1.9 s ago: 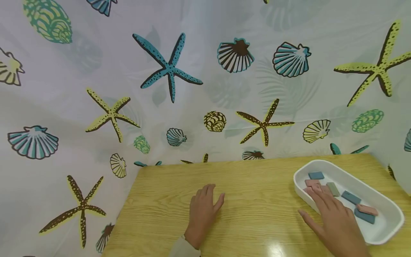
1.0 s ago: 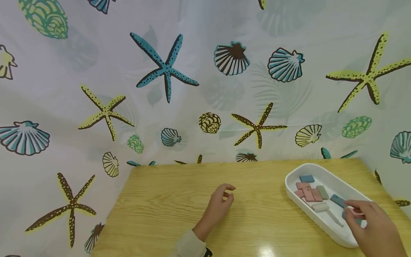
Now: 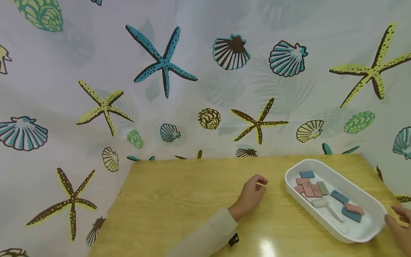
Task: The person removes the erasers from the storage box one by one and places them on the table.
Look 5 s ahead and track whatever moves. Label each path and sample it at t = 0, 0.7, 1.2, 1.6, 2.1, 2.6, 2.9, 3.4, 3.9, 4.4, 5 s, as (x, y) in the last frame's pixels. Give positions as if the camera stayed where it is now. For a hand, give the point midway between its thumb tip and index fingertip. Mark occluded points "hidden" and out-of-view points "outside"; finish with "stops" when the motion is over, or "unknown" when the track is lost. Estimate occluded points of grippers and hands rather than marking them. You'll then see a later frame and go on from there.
white plastic storage box: (336, 201) (335, 202) (335, 202) (334, 201) (328, 201) (313, 200) (301, 199) (281, 197) (267, 196) (252, 194) (248, 195)
left hand: (264, 182) (282, 172) (286, 173) (286, 173) (281, 174) (267, 179) (257, 181) (241, 186) (228, 191) (216, 194) (212, 195)
right hand: (384, 205) (378, 206) (376, 208) (377, 210) (372, 208) (353, 199) (338, 194) (315, 186) (298, 181) (281, 175) (275, 174)

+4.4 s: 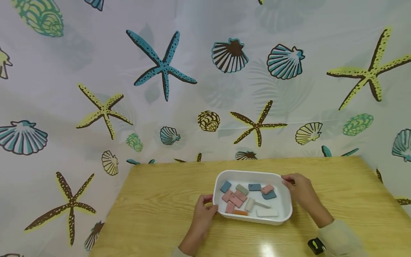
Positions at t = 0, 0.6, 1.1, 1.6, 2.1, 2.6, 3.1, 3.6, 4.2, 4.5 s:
pink eraser: (267, 189) (267, 189) (267, 189) (267, 189) (260, 191) (260, 191) (261, 190) (261, 192) (259, 194) (263, 192)
left hand: (216, 196) (212, 198) (209, 185) (211, 182) stops
right hand: (281, 177) (275, 176) (274, 176) (262, 183) (258, 188) stops

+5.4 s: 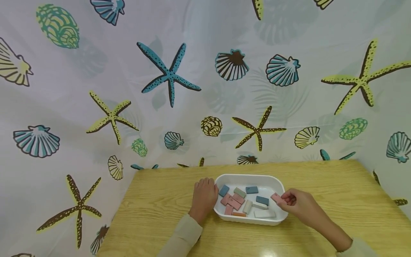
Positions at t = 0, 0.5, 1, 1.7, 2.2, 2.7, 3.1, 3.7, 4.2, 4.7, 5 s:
pink eraser: (278, 199) (285, 206) (299, 223) (304, 233) (301, 236) (300, 236) (300, 236) (300, 236) (299, 239) stops
right hand: (276, 197) (284, 205) (296, 219) (301, 232) (298, 234) (297, 236) (296, 236) (296, 233) (292, 211) (274, 201) (267, 198)

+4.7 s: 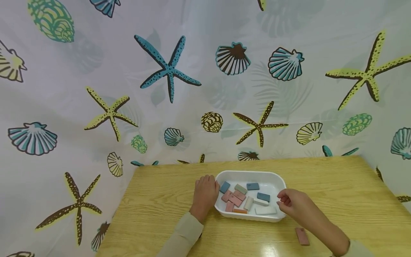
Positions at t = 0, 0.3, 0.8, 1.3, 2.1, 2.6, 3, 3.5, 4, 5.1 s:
blue eraser: (263, 197) (263, 197) (263, 197) (263, 197) (262, 197) (263, 196) (263, 192) (267, 195) (277, 203) (304, 229)
right hand: (275, 198) (268, 196) (266, 194) (265, 195) (264, 195) (265, 195) (264, 193) (267, 196) (277, 204) (303, 229)

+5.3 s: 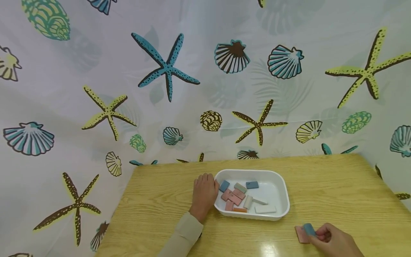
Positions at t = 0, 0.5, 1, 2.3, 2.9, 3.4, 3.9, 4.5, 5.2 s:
right hand: (307, 230) (307, 230) (306, 228) (304, 224) (280, 199) (263, 190) (257, 184) (254, 183) (254, 183)

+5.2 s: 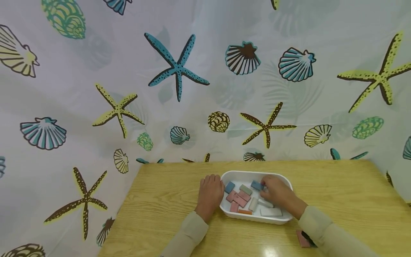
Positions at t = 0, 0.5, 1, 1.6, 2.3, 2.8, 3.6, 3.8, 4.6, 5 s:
blue eraser: (257, 186) (266, 185) (283, 193) (311, 209) (325, 235) (322, 238) (321, 244) (321, 244) hidden hidden
right hand: (260, 186) (268, 186) (284, 194) (310, 210) (322, 236) (318, 239) (314, 224) (304, 217) (256, 197) (251, 192)

